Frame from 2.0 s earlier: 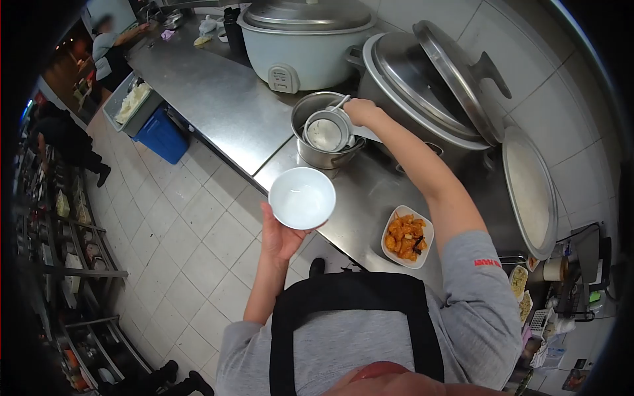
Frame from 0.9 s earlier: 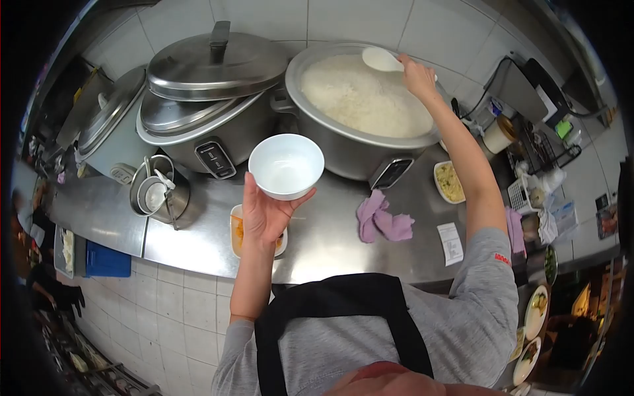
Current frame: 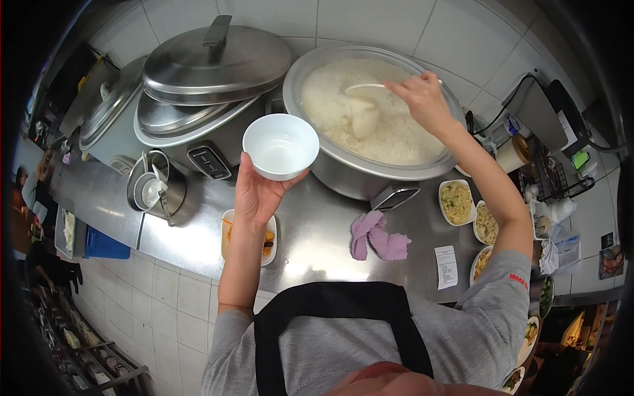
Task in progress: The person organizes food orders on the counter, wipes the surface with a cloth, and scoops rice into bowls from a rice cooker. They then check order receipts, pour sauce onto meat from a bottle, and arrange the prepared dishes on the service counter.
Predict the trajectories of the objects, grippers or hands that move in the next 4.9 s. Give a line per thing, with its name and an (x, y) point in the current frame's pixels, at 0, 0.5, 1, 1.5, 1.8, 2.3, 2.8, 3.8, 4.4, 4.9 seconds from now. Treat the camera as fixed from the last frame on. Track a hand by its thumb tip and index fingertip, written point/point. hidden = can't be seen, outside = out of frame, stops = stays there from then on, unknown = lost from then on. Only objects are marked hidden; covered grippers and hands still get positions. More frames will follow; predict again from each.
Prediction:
small white rice bowl: (280, 147) (272, 135) (257, 131) (275, 105) (291, 95) (335, 87) (327, 82) (361, 79) (317, 77) (319, 80)
white plastic rice paddle: (369, 87) (352, 102) (360, 104) (383, 94) (389, 133) (382, 76) (384, 108) (383, 69) (371, 111) (382, 143)
left hand: (242, 151)/(272, 134) (231, 143)/(263, 124) (220, 139)/(247, 119) (240, 106)/(265, 93) (260, 88)/(282, 82) (334, 73)/(329, 69) (296, 61)/(321, 68) (335, 60)/(351, 69) (289, 56)/(309, 62) (289, 59)/(312, 64)
right hand: (407, 96)/(387, 87) (396, 103)/(372, 101) (396, 99)/(376, 94) (410, 99)/(396, 90) (397, 130)/(383, 124) (409, 78)/(398, 71) (413, 106)/(398, 96) (416, 87)/(397, 65) (399, 114)/(386, 104) (407, 138)/(392, 133)

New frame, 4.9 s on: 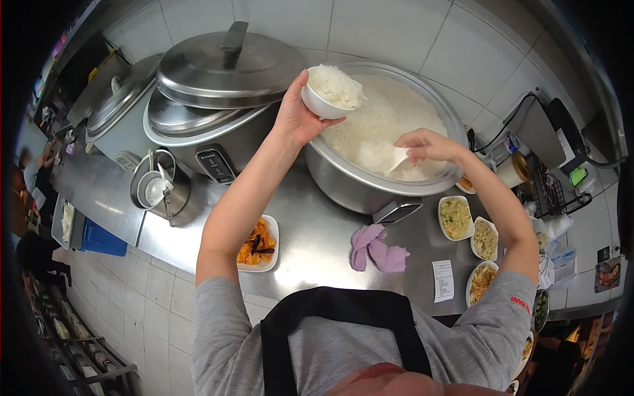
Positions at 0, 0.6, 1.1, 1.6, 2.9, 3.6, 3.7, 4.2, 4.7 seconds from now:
small white rice bowl: (331, 93) (374, 95) (363, 94) (354, 84) (368, 95) (366, 96) (367, 94) (358, 83) (300, 125)
white plastic rice paddle: (386, 157) (389, 86) (379, 76) (402, 75) (384, 89) (387, 91) (397, 85) (394, 81) (364, 82)
left hand: (304, 71)/(325, 77) (346, 80)/(367, 83) (334, 70)/(362, 74) (322, 65)/(349, 70) (341, 75)/(363, 81) (342, 70)/(367, 78) (341, 71)/(365, 77) (326, 72)/(340, 64) (253, 111)/(291, 101)
right hand: (411, 153)/(397, 148) (419, 119)/(403, 97) (424, 113)/(400, 85) (423, 105)/(415, 87) (415, 124)/(401, 103) (416, 126)/(408, 106) (420, 121)/(417, 99) (405, 124)/(408, 97) (385, 135)/(376, 104)

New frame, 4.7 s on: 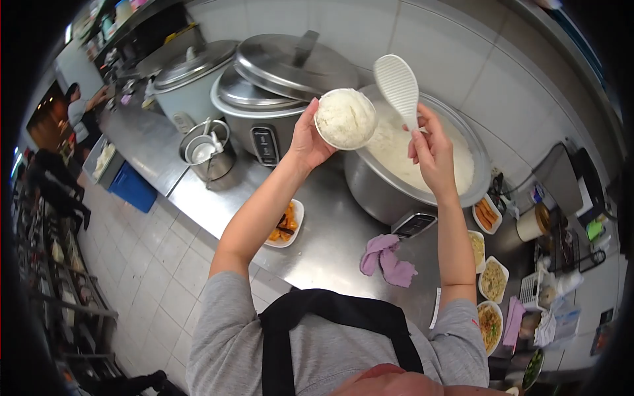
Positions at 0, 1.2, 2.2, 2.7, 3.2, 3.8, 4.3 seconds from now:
small white rice bowl: (346, 119) (170, 184) (248, 231) (333, 268) (403, 298) outside outside
white plastic rice paddle: (399, 91) (205, 125) hidden hidden hidden hidden hidden
steel rice cooker lid with black handle: (296, 65) (296, 65) (419, 117) (418, 147) (445, 170) stops
crumpled purple cloth: (386, 260) (386, 260) (386, 260) (386, 260) (386, 260) (398, 266) (402, 261)
left hand: (312, 97)/(342, 99) (143, 188)/(159, 175) (212, 219)/(242, 211) (307, 251)/(336, 252) (406, 275)/(417, 288) (408, 281)/(417, 267) (405, 273)/(413, 262)
right hand: (409, 136)/(406, 109) (211, 135)/(211, 125) (440, 100)/(451, 83) (428, 137)/(439, 117) (392, 321)/(423, 279) outside outside

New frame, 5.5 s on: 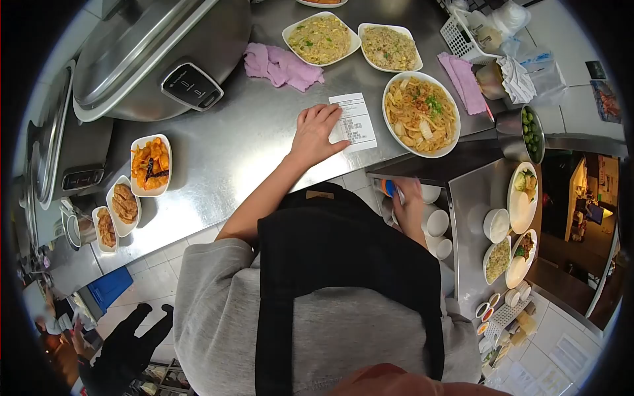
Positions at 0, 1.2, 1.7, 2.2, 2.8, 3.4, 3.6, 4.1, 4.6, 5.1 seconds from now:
right hand: (397, 193)/(396, 182) (365, 145)/(361, 128) (350, 146)/(341, 124) (355, 149)/(348, 127) (367, 156)/(364, 138) (352, 161)/(346, 144) (352, 161)/(345, 146) (369, 157)/(366, 139) (370, 160)/(367, 144) (454, 75)/(454, 66)

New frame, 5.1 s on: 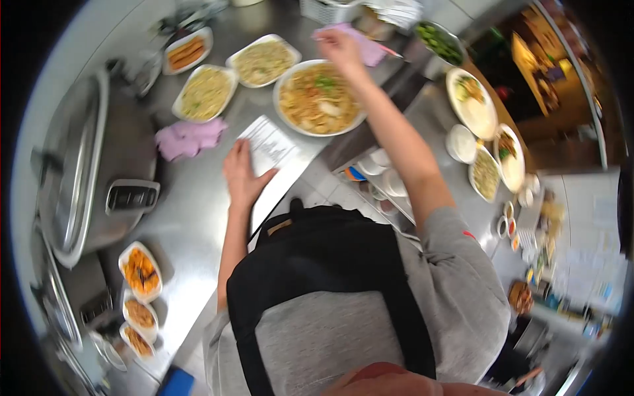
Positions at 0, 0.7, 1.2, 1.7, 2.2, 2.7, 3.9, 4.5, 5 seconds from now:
white square plate of fried meat cutlet: (141, 315) (141, 315) (141, 315) (141, 315) (138, 314) (189, 310) (440, 123) stops
left hand: (273, 171)/(246, 141) (272, 170)/(245, 143) (270, 169)/(247, 145) (230, 200)/(209, 185) (148, 315)/(147, 306) (199, 337)/(190, 323) (412, 173)/(408, 147) (265, 194)/(295, 189) (262, 168)/(246, 149)
right hand: (319, 46)/(315, 38) (289, 169)/(278, 158) (284, 174)/(271, 165) (293, 159)/(282, 149) (318, 205)/(302, 193) (430, 184)/(433, 172) (453, 181)/(458, 175) (281, 221)/(265, 218) (284, 170)/(273, 160)

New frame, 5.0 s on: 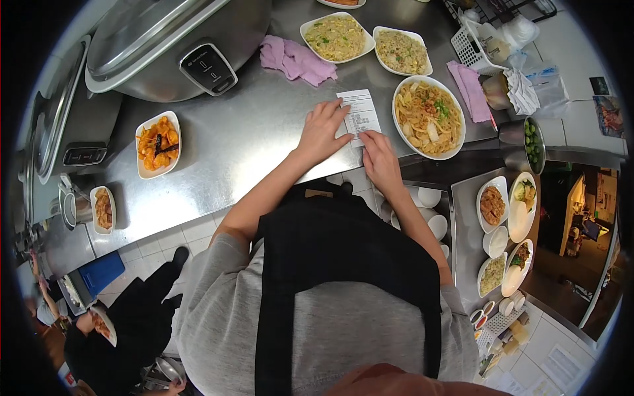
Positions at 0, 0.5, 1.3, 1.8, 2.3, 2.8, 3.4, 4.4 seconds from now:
white square plate of spring rolls: (342, 2) (342, 2) (342, 2) outside outside (460, 134) (474, 277) (478, 278)
white square plate of fried rice: (491, 275) (491, 275) (491, 275) (491, 275) (491, 275) (493, 276) (486, 301) (486, 297)
left hand: (349, 136)/(347, 110) (352, 137)/(351, 109) (353, 140)/(352, 109) outside outside (451, 110)/(452, 100) (466, 272)/(470, 259) (467, 277)/(466, 251)
right hand: (367, 152)/(364, 137) (370, 142)/(367, 129) (366, 145)/(360, 131) (404, 187)/(407, 171) (475, 252)/(475, 247) (483, 290)/(484, 289) (472, 314)/(475, 311) (469, 320)/(493, 323)

